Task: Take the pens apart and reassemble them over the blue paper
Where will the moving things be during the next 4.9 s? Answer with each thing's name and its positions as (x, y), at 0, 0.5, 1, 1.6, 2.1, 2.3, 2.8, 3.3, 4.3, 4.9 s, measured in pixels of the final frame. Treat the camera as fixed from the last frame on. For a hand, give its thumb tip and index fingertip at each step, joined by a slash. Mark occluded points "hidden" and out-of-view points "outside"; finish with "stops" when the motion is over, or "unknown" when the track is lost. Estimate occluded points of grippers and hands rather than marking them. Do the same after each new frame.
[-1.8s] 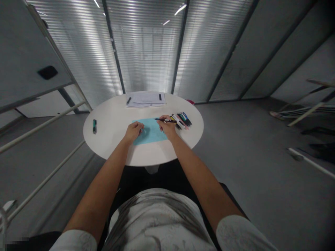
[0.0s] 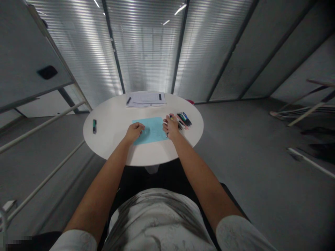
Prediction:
black pen: (167, 128) (166, 123) (168, 121) (169, 118) (173, 121) (173, 121) (173, 121) (173, 121) (173, 121) hidden
green and black pen: (95, 126) (95, 126) (95, 126) (95, 126) (95, 126) (95, 126) (95, 126) (99, 122) (129, 115) (150, 119)
left hand: (144, 126)/(144, 129) (144, 126)/(144, 129) (144, 126)/(144, 129) (144, 126)/(145, 129) (141, 121)/(145, 128) (141, 122)/(142, 122) (117, 125)/(108, 120) (116, 127)/(109, 126) (122, 120)/(122, 119) (141, 120)/(139, 120)
right hand: (166, 115)/(170, 113) (163, 120)/(163, 116) unknown

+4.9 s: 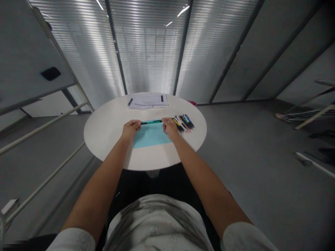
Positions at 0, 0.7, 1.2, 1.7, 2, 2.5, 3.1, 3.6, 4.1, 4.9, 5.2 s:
right hand: (162, 119)/(163, 121) (163, 121)/(164, 119) (162, 121)/(163, 121) (161, 121)/(163, 121) (161, 122)/(162, 121) (161, 121)/(162, 122) (161, 121)/(162, 122) (160, 120)/(162, 123) (160, 121)/(161, 123) (160, 123)/(160, 120) (159, 126)/(158, 123)

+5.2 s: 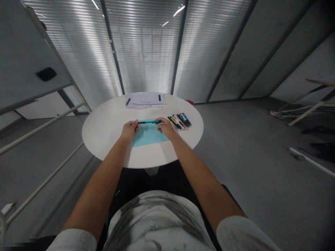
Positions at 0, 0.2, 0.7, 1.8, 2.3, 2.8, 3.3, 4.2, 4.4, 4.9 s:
green and black pen: (149, 122) (149, 122) (148, 123) (148, 123) (148, 124) (154, 120) (155, 120) (152, 123) (153, 122) (157, 119)
left hand: (139, 119)/(136, 125) (139, 119)/(136, 124) (138, 120)/(135, 124) (139, 120)/(135, 125) (139, 120)/(135, 124) (137, 120)/(134, 122) (142, 129)/(141, 129) (145, 129)/(144, 124) (144, 126)/(145, 126) (137, 121)/(136, 121)
right hand: (157, 125)/(156, 121) (158, 118)/(158, 122) (157, 120)/(158, 123) (156, 122)/(156, 121) (154, 123)/(156, 123) (161, 119)/(162, 119) (163, 118)/(164, 119) (161, 120)/(162, 120) (162, 120)/(163, 120) (165, 118)/(167, 116)

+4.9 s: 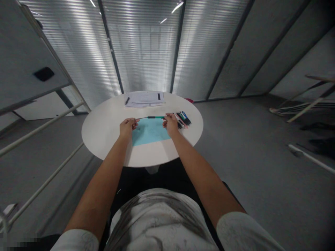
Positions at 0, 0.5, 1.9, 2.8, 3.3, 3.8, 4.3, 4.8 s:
thin pen ink refill: (142, 119) (140, 121) (140, 121) (144, 122) (147, 122) (150, 125) stops
right hand: (165, 117)/(167, 115) (165, 118)/(165, 116) (164, 115)/(162, 113) (162, 125)/(160, 124) (155, 124)/(155, 125) (156, 124)/(155, 125) (168, 117)/(166, 119) (165, 119)/(163, 119)

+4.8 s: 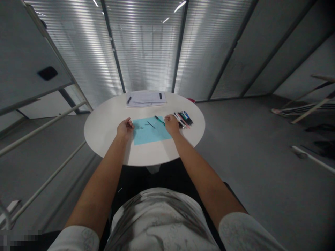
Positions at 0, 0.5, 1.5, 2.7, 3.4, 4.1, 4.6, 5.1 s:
green and black pen: (160, 121) (161, 116) (156, 124) (153, 123) (151, 125) (150, 125) (151, 125) (160, 116)
left hand: (130, 120)/(129, 119) (130, 121)/(129, 119) (131, 120)/(130, 119) (144, 121)/(144, 122) (143, 121)/(142, 121) (146, 123)/(146, 125) (149, 125)/(146, 123) (145, 125)/(148, 126)
right hand: (166, 119)/(165, 118) (164, 121)/(164, 119) (157, 126)/(156, 125) (150, 125)/(151, 117) (152, 126)/(147, 119) (150, 127)/(148, 122) (150, 127)/(150, 125) (159, 118)/(158, 113)

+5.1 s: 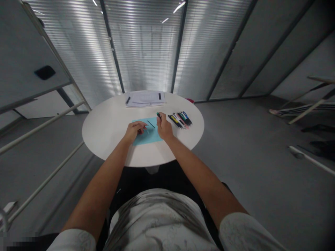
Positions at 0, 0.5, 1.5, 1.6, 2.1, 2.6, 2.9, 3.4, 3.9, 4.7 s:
green and black pen: (159, 116) (163, 117) (150, 126) (151, 125) (149, 125) (151, 120) (159, 115) (156, 117) (155, 120) (153, 122)
thin pen ink refill: (151, 124) (151, 124) (139, 121) (138, 120) (135, 118) (144, 116) (158, 112) (153, 115) (151, 118) (148, 121)
left hand: (145, 125)/(147, 126) (140, 125)/(143, 124) (145, 123)/(145, 127) (144, 122)/(144, 124) (140, 118)/(141, 121) (146, 124)/(147, 124) (141, 124)/(144, 123) (147, 131)/(149, 128) stops
right hand: (158, 118)/(158, 113) (162, 118)/(162, 113) (149, 127)/(147, 125) (148, 127)/(148, 122) (149, 126)/(146, 122) (152, 123)/(150, 120) (160, 117)/(158, 113) (156, 119)/(156, 117) (154, 122)/(154, 119) (152, 124)/(151, 123)

